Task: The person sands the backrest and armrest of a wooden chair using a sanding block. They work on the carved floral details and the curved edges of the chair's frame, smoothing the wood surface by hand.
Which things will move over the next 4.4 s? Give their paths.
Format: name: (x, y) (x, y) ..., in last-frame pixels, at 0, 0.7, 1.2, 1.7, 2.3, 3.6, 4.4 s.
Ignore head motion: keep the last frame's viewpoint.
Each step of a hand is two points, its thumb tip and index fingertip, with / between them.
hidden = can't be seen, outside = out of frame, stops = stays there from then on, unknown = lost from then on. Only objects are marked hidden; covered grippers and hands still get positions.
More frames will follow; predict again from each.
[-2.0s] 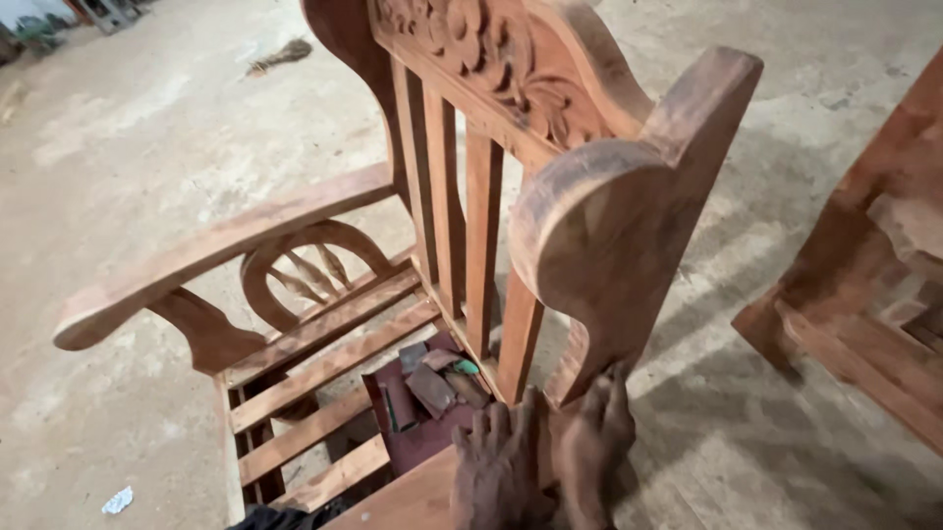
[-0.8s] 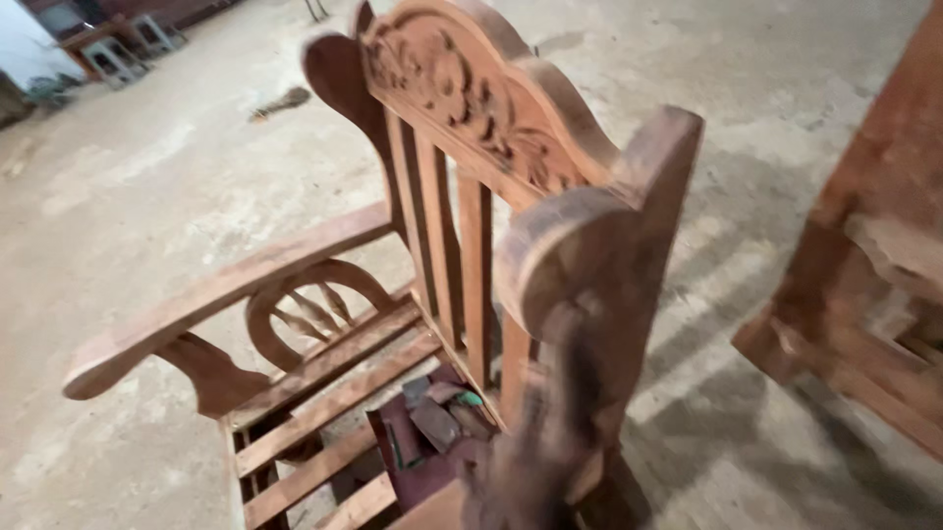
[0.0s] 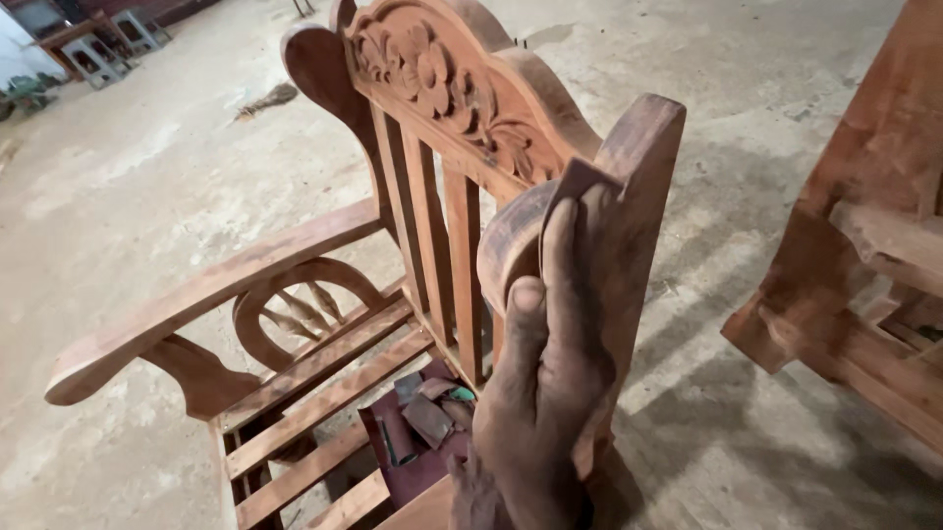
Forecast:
folded brown sandpaper piece: (579, 191) (652, 354) (647, 372) (616, 383) (631, 362) (639, 365) (634, 384)
left hand: (531, 467)/(526, 416) (526, 469)/(523, 416) (540, 466)/(528, 417) (540, 492)/(525, 416) (538, 491)/(492, 416) (377, 529)/(377, 466) outside/(493, 426)
right hand: (568, 320)/(588, 275) (638, 352)/(660, 316) (640, 366)/(649, 341) (615, 378)/(616, 357) (623, 381)/(639, 351) (629, 377)/(640, 347) (624, 386)/(638, 358)

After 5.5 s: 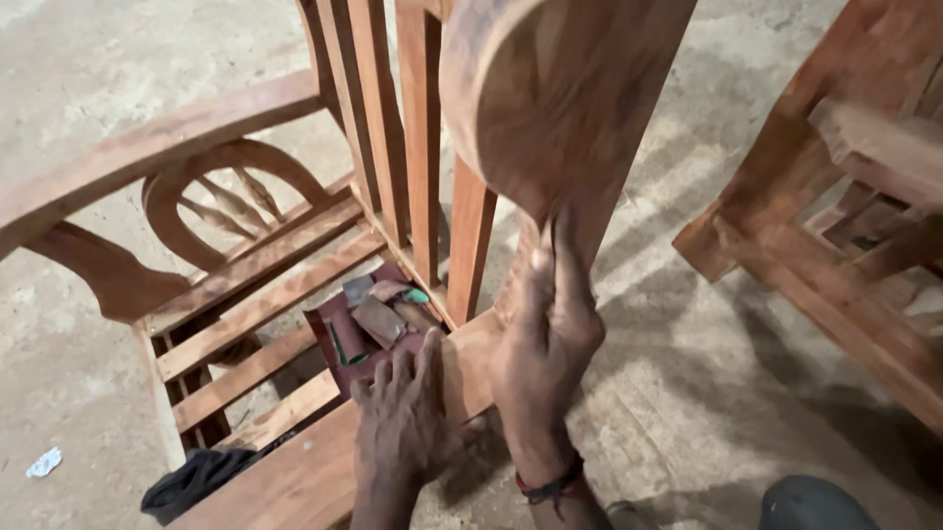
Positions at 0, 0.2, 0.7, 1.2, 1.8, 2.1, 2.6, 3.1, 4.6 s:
folded brown sandpaper piece: (554, 224) (545, 299) (548, 310) (560, 253) (567, 270) (613, 148) (588, 217) (597, 265) (594, 279)
left hand: (480, 413)/(430, 319) (480, 418)/(429, 325) (476, 426)/(430, 332) (482, 430)/(434, 338) (480, 436)/(434, 336) (479, 435)/(434, 331) (501, 417)/(453, 335) (472, 366)/(461, 324) (477, 370)/(461, 336)
right hand: (537, 277)/(556, 235) (531, 301)/(547, 272) (531, 304)/(542, 283) (544, 290)/(549, 260) (556, 281)/(572, 248) (574, 246)/(596, 209) (572, 265)/(588, 227) (584, 293)/(566, 291) (596, 288)/(585, 250)

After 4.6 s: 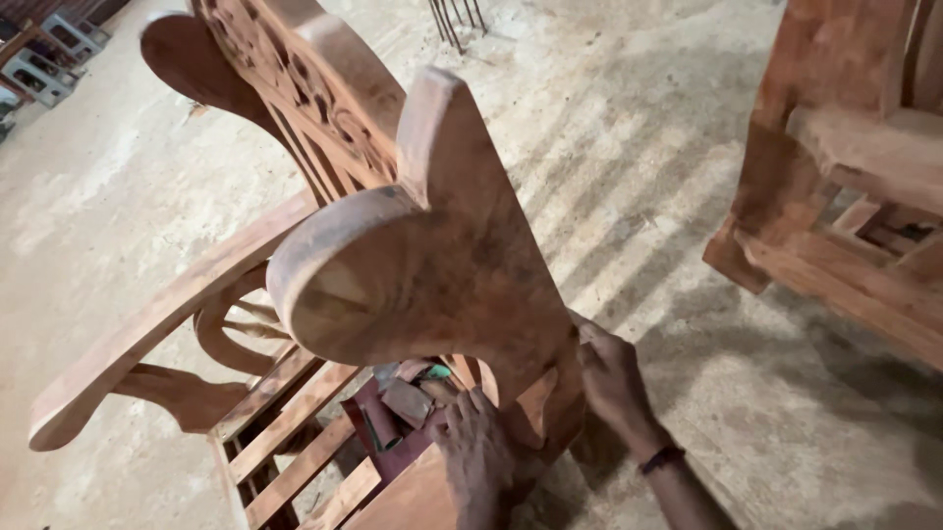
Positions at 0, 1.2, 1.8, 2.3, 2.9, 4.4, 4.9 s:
folded brown sandpaper piece: (576, 322) (479, 158) (513, 254) (563, 290) (541, 308) (387, 120) (407, 111)
left hand: (491, 425)/(472, 394) (510, 443)/(483, 408) (479, 411)/(441, 361) (451, 175)/(424, 186) (415, 217)/(403, 188) (435, 177)/(379, 204) (444, 176)/(379, 205)
right hand: (579, 332)/(563, 295) (500, 259)/(499, 186) (521, 313)/(526, 235) (533, 311)/(542, 252) (547, 332)/(540, 292) (421, 134)/(364, 101) (422, 123)/(407, 117)

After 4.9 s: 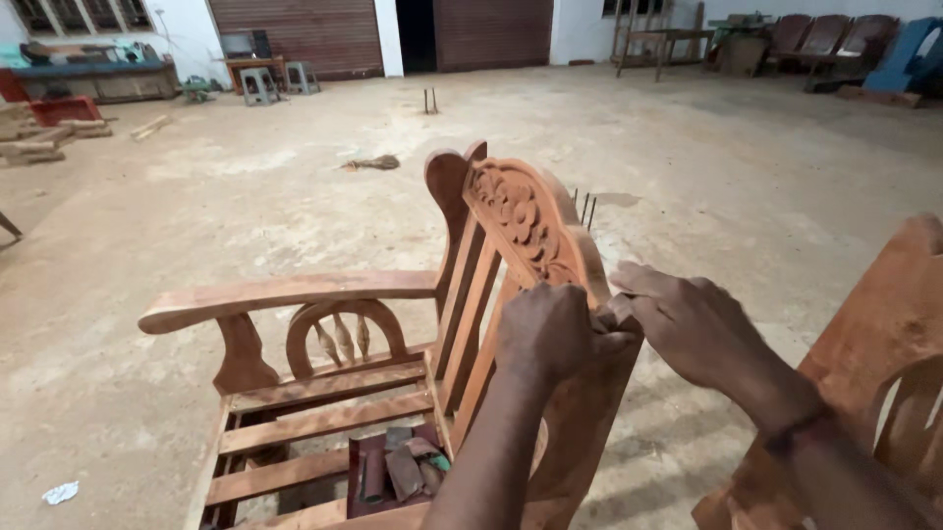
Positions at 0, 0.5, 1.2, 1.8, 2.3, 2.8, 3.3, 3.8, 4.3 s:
folded brown sandpaper piece: (620, 294) (619, 307) (623, 291) (613, 305) (608, 304) (625, 296) (638, 306) (619, 299) (625, 293)
left hand: (628, 344)/(570, 333) (629, 337)/(570, 327) (619, 333)/(569, 325) (623, 341)/(575, 323) (618, 338)/(585, 322) (634, 334)/(598, 312) (622, 338)/(589, 319) (630, 353)/(585, 327) (626, 346)/(578, 331)
right hand: (628, 307)/(615, 296) (636, 321)/(615, 282) (635, 311)/(626, 275) (629, 318)/(611, 297) (637, 335)/(615, 305) (644, 316)/(626, 292) (650, 335)/(629, 316) (645, 342)/(635, 317) (654, 315)/(627, 284)

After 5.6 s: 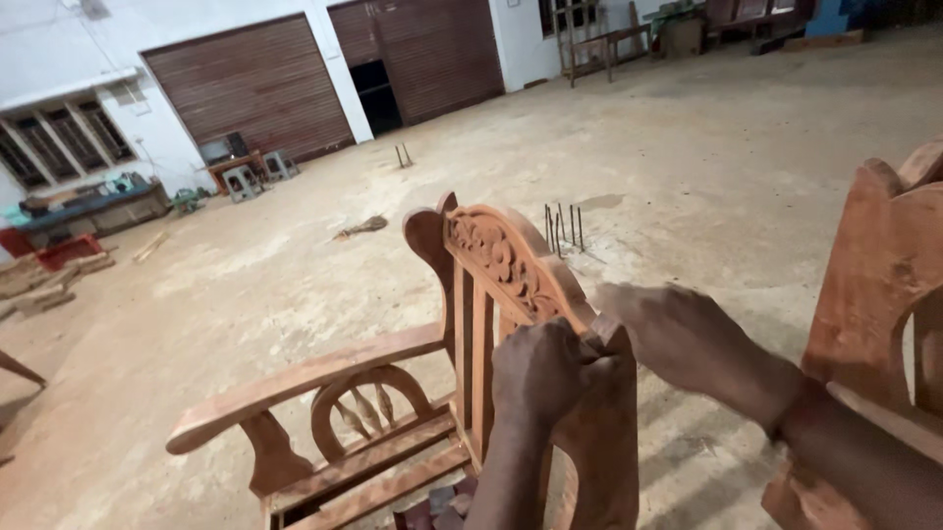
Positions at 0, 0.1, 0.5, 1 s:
right hand: (648, 322)/(626, 314) (653, 332)/(616, 313) (627, 349)/(584, 317) (639, 361)/(598, 333)

